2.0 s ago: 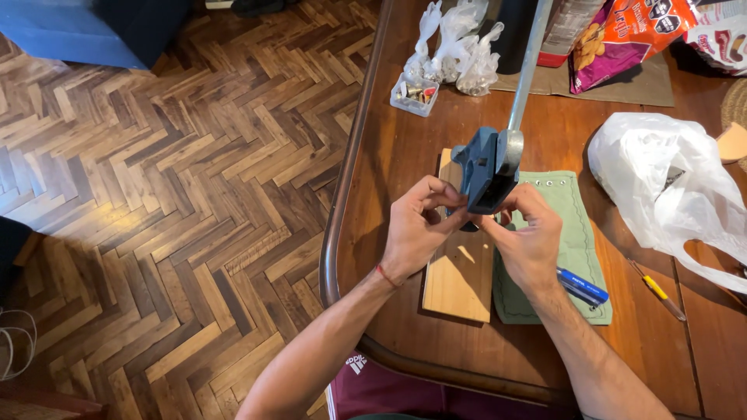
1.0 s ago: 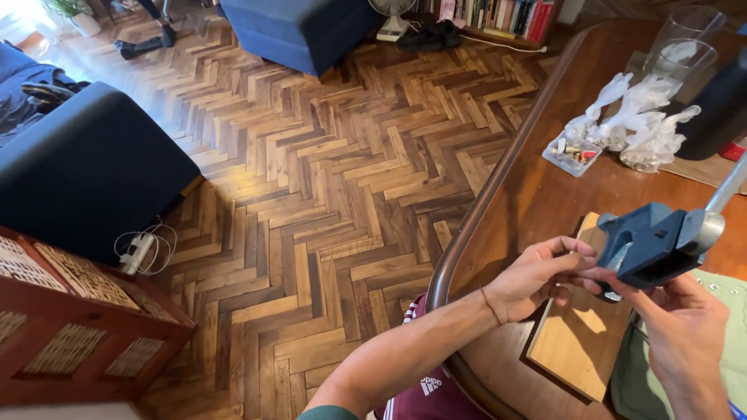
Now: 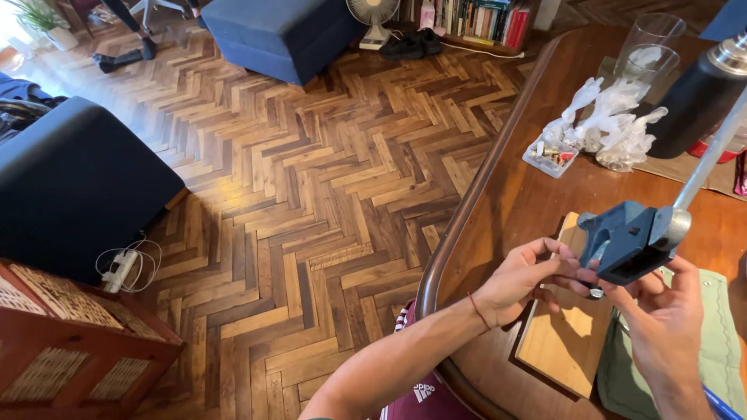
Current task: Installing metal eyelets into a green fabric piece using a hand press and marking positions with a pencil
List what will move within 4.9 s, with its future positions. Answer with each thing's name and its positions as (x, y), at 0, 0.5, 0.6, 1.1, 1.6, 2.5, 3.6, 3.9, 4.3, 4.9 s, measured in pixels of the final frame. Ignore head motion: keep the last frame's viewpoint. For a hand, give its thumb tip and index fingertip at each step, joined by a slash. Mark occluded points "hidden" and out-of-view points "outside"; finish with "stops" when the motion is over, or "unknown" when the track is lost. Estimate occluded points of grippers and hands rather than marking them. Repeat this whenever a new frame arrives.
left hand: (576, 260)/(565, 260) (580, 265)/(571, 262) (587, 273)/(582, 264) (603, 286)/(588, 249) (590, 281)/(579, 244) (588, 280)/(575, 251) (589, 284)/(579, 262) (587, 283)/(579, 261) (585, 292)/(594, 246) (549, 249)/(552, 240)
right hand: (605, 282)/(646, 257) (597, 283)/(649, 250) (597, 284)/(650, 249) (588, 278)/(663, 229) (594, 281)/(677, 223) (596, 280)/(666, 223) (608, 281)/(656, 231) (597, 278)/(665, 233) (598, 275)/(684, 226) (683, 287)/outside

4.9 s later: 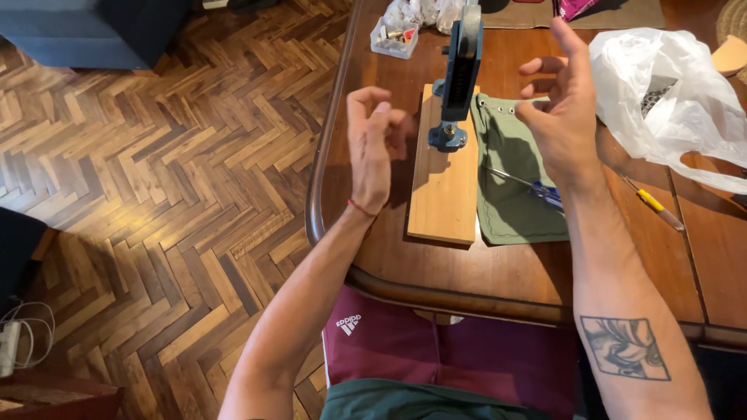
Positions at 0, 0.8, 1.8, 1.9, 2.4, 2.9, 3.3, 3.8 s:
green fabric piece: (519, 167) (519, 167) (519, 167) (519, 167) (519, 167) (538, 158) (540, 178) (586, 205)
blue-handled screwdriver: (539, 189) (539, 189) (539, 189) (539, 189) (544, 182) (690, 201) (685, 205) (685, 205)
left hand: (385, 109)/(389, 103) (452, 119)/(430, 69) (451, 123)/(434, 66) (453, 121)/(433, 67) (449, 140)/(431, 109) (497, 218)/(491, 231) (518, 228)/(506, 247) (622, 261)/(616, 240)
right hand: (517, 108)/(553, 22) (460, 140)/(467, 78) (565, 101)/(586, 64) (594, 109)/(610, 82) (549, 204)/(544, 185) (678, 216)/(686, 187) (605, 245)/(610, 272) (660, 249)/(664, 234)

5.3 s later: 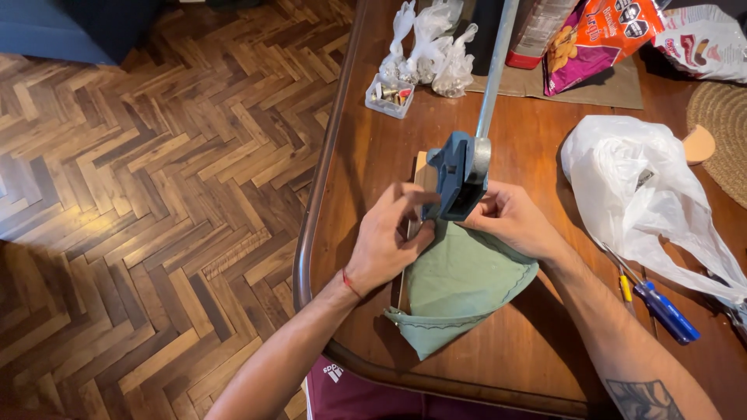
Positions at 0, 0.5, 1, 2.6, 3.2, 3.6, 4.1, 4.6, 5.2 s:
green fabric piece: (461, 280) (452, 284) (452, 278) (460, 279) (442, 289) (449, 348) (467, 378) (500, 367) (649, 322)
hand press with metal lever: (465, 169) (453, 186) (387, 280) (494, 177) (458, 173) stops
left hand: (431, 226)/(435, 202) (448, 223)/(442, 214) (444, 224)/(439, 208) (439, 232)/(439, 198) (427, 249)/(427, 214) (460, 319)/(459, 278) (489, 343)/(479, 300) (483, 359)/(492, 371) (568, 357)/(563, 361)

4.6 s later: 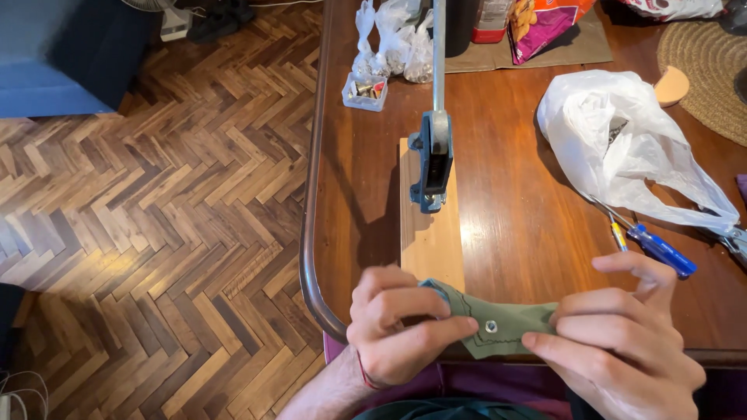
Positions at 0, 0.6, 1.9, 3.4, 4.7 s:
green fabric piece: (496, 323) (641, 261) (526, 253) (601, 260) (620, 278)
left hand: (464, 308)/(474, 319) (536, 292)/(535, 298) (548, 340)/(558, 332) (590, 226)/(581, 214) (611, 298)/(623, 266)
right hand: (518, 321)/(529, 340) (746, 309)/(719, 320) (612, 147)/(611, 153) (698, 323)/(664, 305) (623, 279)/(704, 281)

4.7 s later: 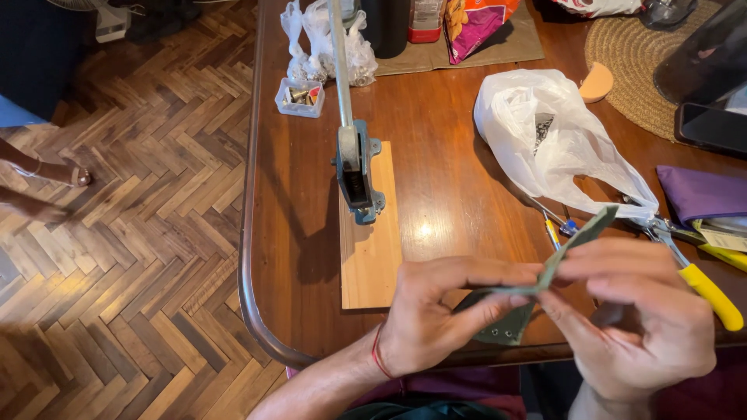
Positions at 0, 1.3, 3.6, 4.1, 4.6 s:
green fabric piece: (531, 286) (517, 376) (405, 359) (372, 299) (372, 294)
left hand: (521, 308)/(532, 274) (499, 372)/(505, 364) (395, 358)/(395, 330) (366, 212)/(364, 205) (359, 210)/(357, 204)
right hand: (535, 286)/(604, 285) (514, 366)/(516, 355) (433, 306)/(446, 299) (376, 201)/(398, 181) (380, 200)/(395, 182)

